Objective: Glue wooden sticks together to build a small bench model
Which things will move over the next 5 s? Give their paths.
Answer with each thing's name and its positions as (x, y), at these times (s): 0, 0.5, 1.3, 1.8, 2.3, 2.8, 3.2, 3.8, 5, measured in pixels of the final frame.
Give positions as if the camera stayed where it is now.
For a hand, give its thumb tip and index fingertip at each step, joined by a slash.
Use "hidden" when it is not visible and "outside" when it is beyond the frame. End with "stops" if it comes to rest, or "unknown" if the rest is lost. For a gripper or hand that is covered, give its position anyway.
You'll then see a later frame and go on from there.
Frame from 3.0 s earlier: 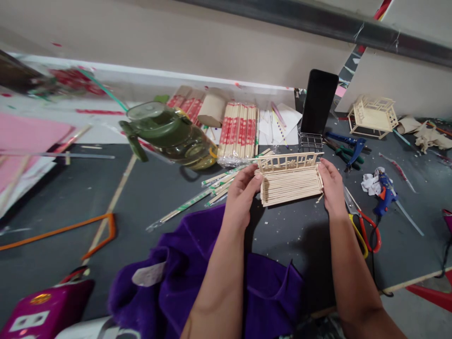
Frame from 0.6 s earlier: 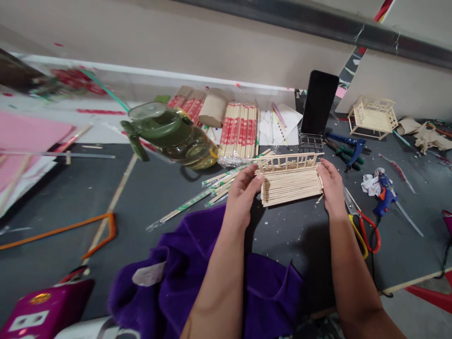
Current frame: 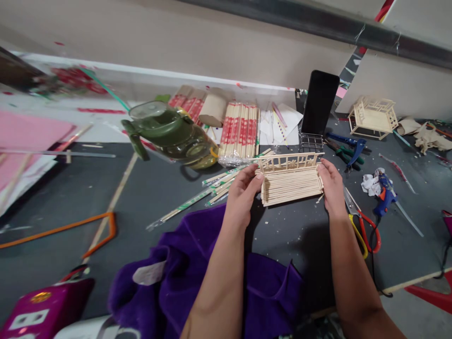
left hand: (263, 174)/(260, 167) (263, 174)/(259, 167) (256, 170)/(258, 167) (252, 168)/(259, 166) stops
right hand: (320, 164)/(319, 160) (319, 164)/(319, 160) (326, 161)/(320, 160) (331, 158)/(320, 159) (322, 162)/(320, 159) stops

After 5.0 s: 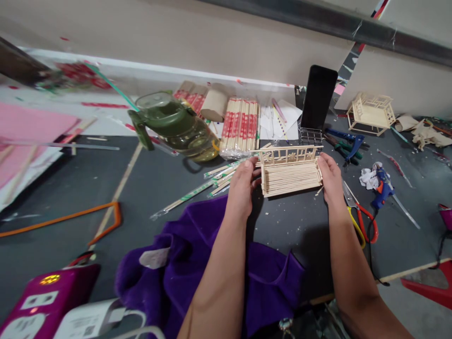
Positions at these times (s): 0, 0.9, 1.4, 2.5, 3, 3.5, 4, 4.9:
tiny wooden stick piece: hidden hidden hidden hidden (254, 199) (283, 207) (266, 193) (257, 194)
left hand: (251, 160)/(260, 160) (251, 160)/(260, 160) (250, 160)/(259, 160) (219, 165)/(227, 169) (252, 201)/(251, 199) (280, 210)/(287, 209) (267, 193)/(263, 192) (259, 195)/(255, 192)
right hand: (319, 156)/(319, 154) (320, 156)/(319, 154) (321, 156)/(318, 154) (268, 215)/(269, 216) (281, 194)/(284, 198) (281, 204)/(283, 214) (376, 184)/(371, 190) (384, 189)/(382, 188)

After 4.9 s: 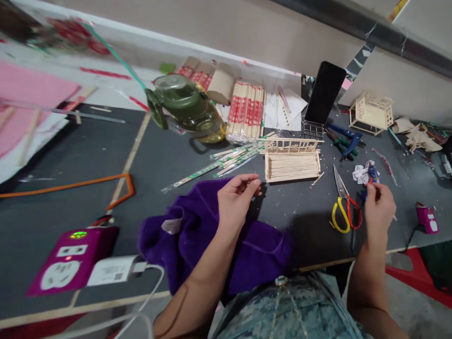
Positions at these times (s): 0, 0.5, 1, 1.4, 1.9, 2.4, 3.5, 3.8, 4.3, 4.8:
left hand: (261, 180)/(257, 177) (263, 183)/(258, 182) (265, 185)/(264, 185) (264, 186)/(261, 184) (263, 185)/(258, 181) (264, 185)/(261, 179) (266, 183)/(258, 176) stops
right hand: (371, 186)/(369, 185) (270, 187)/(264, 188) (267, 189)/(261, 188) (268, 189)/(263, 190) (267, 187)/(265, 188) (268, 188)/(264, 187) (268, 190)/(263, 186) (268, 190)/(262, 187) (268, 191)/(262, 186) (265, 199)/(259, 198)

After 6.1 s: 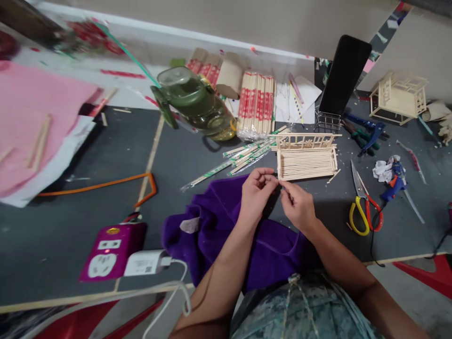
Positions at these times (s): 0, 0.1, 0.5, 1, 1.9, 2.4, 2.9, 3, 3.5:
blue hot glue gun: (398, 180) (398, 180) (398, 180) (398, 180) (398, 180) (394, 180) (412, 176) (415, 175) (419, 183)
tiny wooden stick piece: (278, 182) (278, 182) (278, 186) (288, 184) (313, 206) (281, 186) (257, 169) (254, 166) (276, 172)
left hand: (280, 181)/(273, 173) (279, 182)/(273, 175) (280, 191)/(273, 183) (290, 190)/(286, 185) (314, 211)/(316, 212) (280, 187)/(278, 186) (257, 170)/(253, 170) (255, 167)/(251, 168) (275, 173)/(271, 170)
right hand: (284, 192)/(276, 182) (283, 193)/(274, 183) (281, 193)/(272, 187) (344, 188)/(338, 188) (314, 204)/(311, 211) (406, 184)/(401, 190) (407, 179)/(406, 183) (409, 180)/(408, 181) (411, 189)/(409, 185)

